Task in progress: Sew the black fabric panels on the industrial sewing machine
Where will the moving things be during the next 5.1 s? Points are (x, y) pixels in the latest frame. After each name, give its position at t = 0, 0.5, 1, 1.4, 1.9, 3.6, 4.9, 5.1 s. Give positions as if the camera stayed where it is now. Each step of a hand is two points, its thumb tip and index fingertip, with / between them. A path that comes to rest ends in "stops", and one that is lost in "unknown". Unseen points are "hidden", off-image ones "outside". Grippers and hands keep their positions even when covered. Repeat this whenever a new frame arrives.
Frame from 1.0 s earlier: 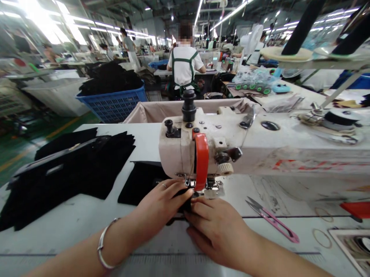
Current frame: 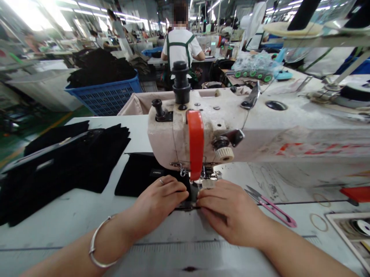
black fabric panel with zipper and label: (151, 177) (151, 172) (150, 158) (145, 165) (149, 220) (164, 212) (162, 221) (161, 222)
left hand: (185, 198)/(192, 198) (180, 206)/(189, 202) (178, 176)/(186, 178) (177, 177)/(186, 180) (167, 192)/(185, 185) unknown
right hand: (204, 209)/(194, 211) (202, 209)/(188, 203) (197, 203)/(187, 195) (195, 203)/(186, 196) (194, 210)/(180, 193) (187, 248)/(194, 251) outside outside

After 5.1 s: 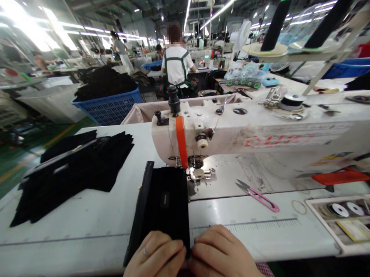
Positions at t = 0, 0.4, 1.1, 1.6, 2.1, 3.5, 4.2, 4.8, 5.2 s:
black fabric panel with zipper and label: (163, 212) (163, 209) (165, 191) (165, 191) (165, 180) (145, 183) (157, 207) (151, 195) (151, 195)
right hand: (196, 256)/(192, 264) (199, 250)/(192, 254) (194, 236)/(193, 239) (192, 234)/(190, 232) (193, 223)/(186, 219) (193, 194)/(185, 191) (194, 199)/(187, 194) (199, 197)/(191, 199) (198, 202)/(188, 199)

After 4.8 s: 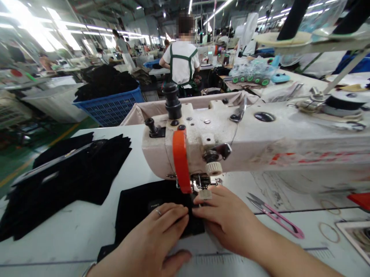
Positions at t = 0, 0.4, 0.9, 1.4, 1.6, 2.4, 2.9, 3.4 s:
black fabric panel with zipper and label: (147, 212) (147, 212) (147, 186) (147, 164) (147, 166) (149, 179) (148, 173) (148, 172)
left hand: (184, 242)/(192, 217) (190, 239)/(195, 220) (186, 208)/(192, 198) (175, 193)/(181, 191) (176, 194)/(183, 192) (183, 199)/(189, 200) (183, 189)/(187, 191) (181, 187)/(186, 191)
right hand: (204, 215)/(194, 218) (203, 220)/(191, 216) (207, 211)/(191, 201) (206, 193)/(203, 193) (204, 193)/(208, 200) (195, 200)/(188, 200) (197, 194)/(193, 196) (197, 190)/(194, 193)

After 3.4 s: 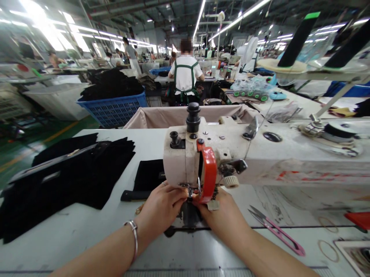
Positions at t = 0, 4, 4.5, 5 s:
black fabric panel with zipper and label: (151, 177) (51, 182) stops
black fabric panel with zipper and label: hidden (132, 261) outside outside
right hand: (199, 199)/(196, 202) outside unknown

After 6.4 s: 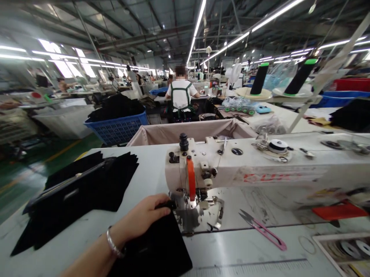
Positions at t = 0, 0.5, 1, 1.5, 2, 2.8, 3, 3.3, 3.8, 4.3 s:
black fabric panel with zipper and label: (155, 248) (151, 254) (162, 225) (160, 221) (160, 220) (157, 215) (156, 215) (155, 217) (154, 214) (155, 199)
left hand: (170, 210)/(174, 210) (176, 217)/(180, 217) (191, 183)/(190, 179) (173, 213)/(188, 208) (175, 211)/(189, 207) (180, 231)/(191, 212) (175, 238)/(188, 231) (180, 242)/(190, 227) (176, 234)/(193, 216) (181, 222)/(190, 216)

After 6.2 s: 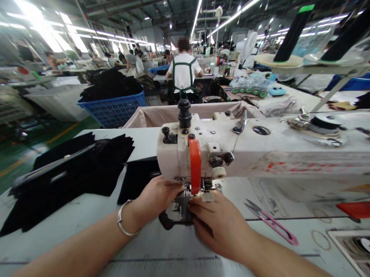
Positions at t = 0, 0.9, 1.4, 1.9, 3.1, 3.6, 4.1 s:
black fabric panel with zipper and label: (143, 177) (161, 243) (165, 237) (164, 234) hidden (167, 203) (167, 184)
left hand: (180, 187)/(186, 190) (178, 207)/(187, 206) (183, 215)/(194, 206) outside/(182, 276) unknown
right hand: (197, 218)/(186, 211) (195, 233)/(180, 216) (196, 240)/(189, 232) outside unknown

